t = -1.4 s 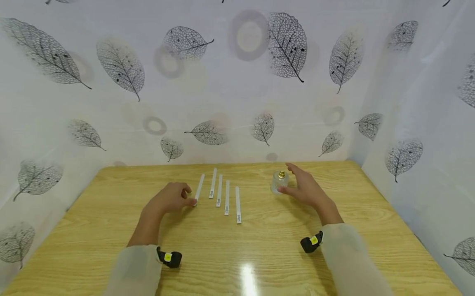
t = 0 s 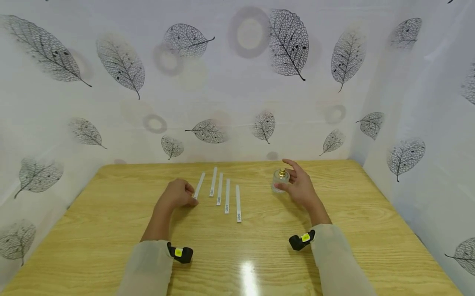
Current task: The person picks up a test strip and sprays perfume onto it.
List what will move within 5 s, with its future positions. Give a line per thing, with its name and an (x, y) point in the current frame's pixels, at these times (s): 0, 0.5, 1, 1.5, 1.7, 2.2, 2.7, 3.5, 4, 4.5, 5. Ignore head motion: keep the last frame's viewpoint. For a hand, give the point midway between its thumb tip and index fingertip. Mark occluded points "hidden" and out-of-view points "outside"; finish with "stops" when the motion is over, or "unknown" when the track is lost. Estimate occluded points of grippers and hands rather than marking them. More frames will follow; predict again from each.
glass perfume bottle with gold nozzle: (281, 180) (280, 174) (279, 169) (275, 165) (274, 165) (274, 164) (271, 168) stops
white paper test strip: (199, 187) (199, 187) (200, 187) (199, 187) (199, 188) (199, 188) (199, 188) (198, 184) (205, 174) (222, 168) (233, 171)
left hand: (194, 199) (195, 198) (196, 199) (196, 198) (196, 198) (196, 198) (196, 198) (194, 191) (202, 180) (217, 179) (228, 182)
right hand: (279, 172) (277, 166) (274, 161) (271, 158) (270, 158) (270, 157) (263, 162) (265, 163) stops

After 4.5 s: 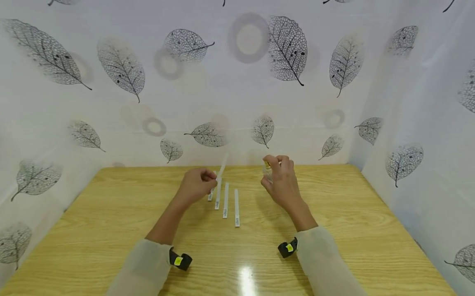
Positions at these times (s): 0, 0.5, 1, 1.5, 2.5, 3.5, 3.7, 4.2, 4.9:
white paper test strip: (221, 171) (232, 175) (240, 178) (243, 181) (246, 182) stops
left hand: (215, 182) (227, 186) (233, 190) (237, 193) (239, 196) unknown

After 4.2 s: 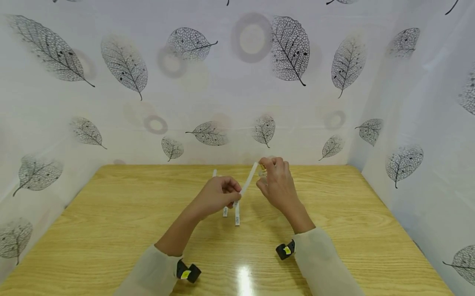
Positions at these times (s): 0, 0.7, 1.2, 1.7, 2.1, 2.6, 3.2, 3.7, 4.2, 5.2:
white paper test strip: (248, 182) (248, 182) (246, 181) (244, 180) (229, 175) (212, 174) (202, 184) (200, 190) (201, 190) (204, 180)
left hand: (240, 195) (240, 195) (240, 194) (236, 191) (224, 184) (207, 182) (196, 192) (196, 197) (196, 199) (203, 193)

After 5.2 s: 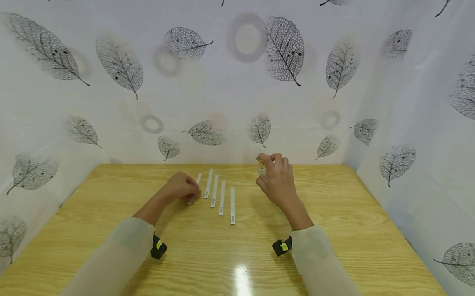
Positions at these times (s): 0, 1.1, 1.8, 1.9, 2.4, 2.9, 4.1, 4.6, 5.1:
white paper test strip: (209, 183) (209, 183) (210, 182) (210, 181) (210, 176) (217, 171) (243, 175) (249, 178) (250, 179)
left hand: (199, 192) (208, 195) (207, 194) (206, 193) (205, 184) (212, 181) (237, 188) (242, 191) (243, 192)

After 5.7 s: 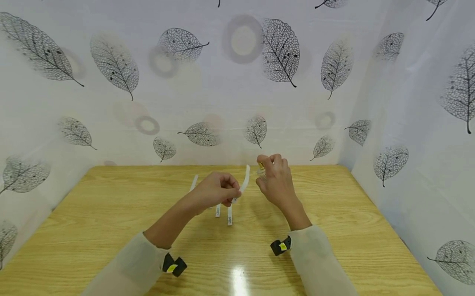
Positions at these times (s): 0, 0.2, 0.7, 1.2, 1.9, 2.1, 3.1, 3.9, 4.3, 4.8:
white paper test strip: (245, 183) (246, 182) (248, 181) (249, 180) (247, 181) (246, 181) (228, 184) (208, 192) (202, 195) (201, 198)

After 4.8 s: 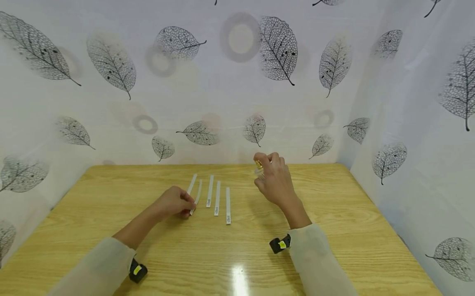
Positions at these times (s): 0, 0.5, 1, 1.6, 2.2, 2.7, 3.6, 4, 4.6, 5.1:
white paper test strip: (197, 197) (196, 197) (199, 188) stops
left hand: (194, 207) (191, 211) (191, 209) (201, 206) (208, 201) (209, 203) (209, 202) (208, 201) (208, 200) (208, 195)

